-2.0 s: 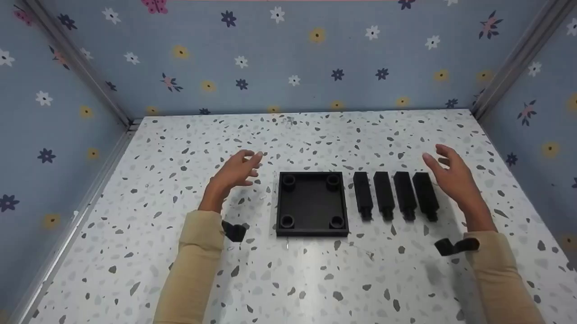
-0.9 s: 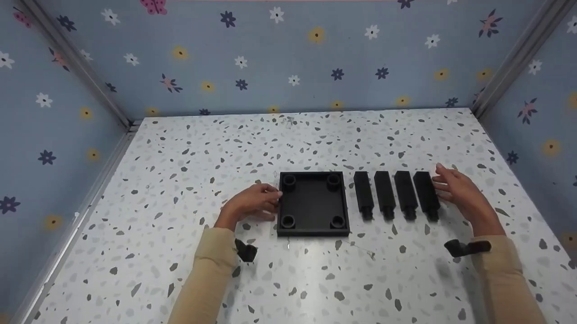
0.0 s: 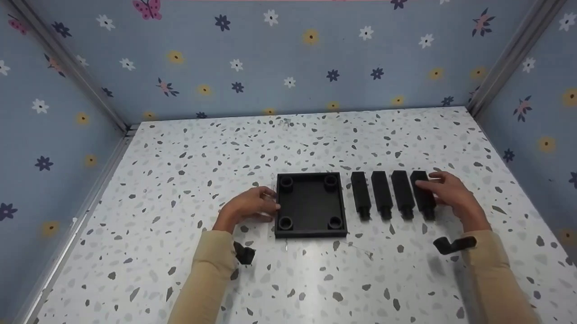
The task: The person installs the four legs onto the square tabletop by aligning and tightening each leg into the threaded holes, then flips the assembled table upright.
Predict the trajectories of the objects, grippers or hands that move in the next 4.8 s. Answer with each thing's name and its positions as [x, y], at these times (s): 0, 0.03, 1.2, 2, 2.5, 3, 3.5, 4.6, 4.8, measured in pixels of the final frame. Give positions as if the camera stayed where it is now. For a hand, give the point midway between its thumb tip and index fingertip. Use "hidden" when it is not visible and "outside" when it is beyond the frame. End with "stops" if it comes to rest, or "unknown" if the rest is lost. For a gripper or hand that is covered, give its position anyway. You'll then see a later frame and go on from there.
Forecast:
black square table leg: [424, 194] [424, 194] [429, 190] [420, 176] [406, 170] [389, 168] [373, 166] [330, 169] [323, 169]
right hand: [416, 173] [416, 173] [427, 171] [418, 156] [404, 150] [388, 147] [370, 146] [327, 151] [319, 152]

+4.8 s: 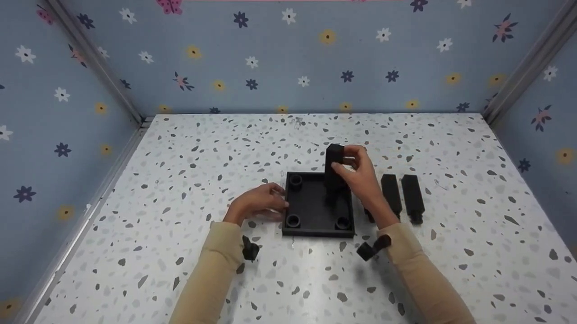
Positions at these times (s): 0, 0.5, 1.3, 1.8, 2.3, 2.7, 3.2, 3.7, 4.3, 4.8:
black square table leg: [334, 169] [318, 167] [300, 165] [297, 165] [297, 168] stops
right hand: [330, 152] [315, 150] [297, 149] [293, 150] [293, 153] [294, 153] [295, 145] [288, 145] [288, 149] [289, 151]

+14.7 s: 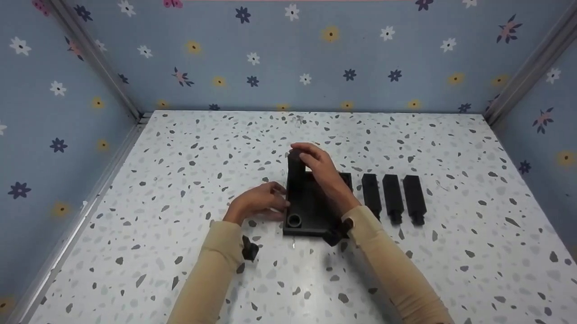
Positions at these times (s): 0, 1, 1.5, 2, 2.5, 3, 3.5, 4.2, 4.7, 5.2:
right hand: [289, 146] [291, 150] [291, 148] [292, 144] [289, 146] [290, 148] [289, 149] [290, 149] [290, 149] [305, 148]

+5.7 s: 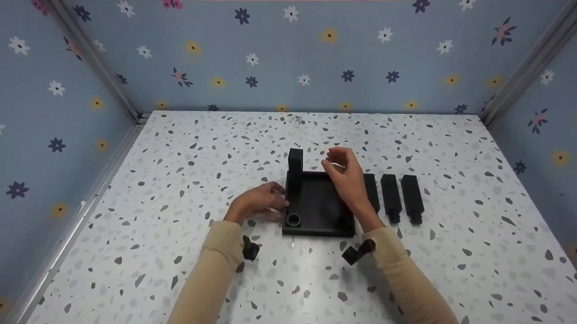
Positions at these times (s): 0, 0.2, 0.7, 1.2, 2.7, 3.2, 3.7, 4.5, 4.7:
black square table leg: [412, 199] [412, 199] [412, 199] [412, 199] [412, 199] [412, 199] [412, 198] [417, 187] [418, 183]
right hand: [319, 151] [325, 153] [343, 154] [363, 155] [410, 167] [408, 172] [407, 174] [420, 162] [422, 160]

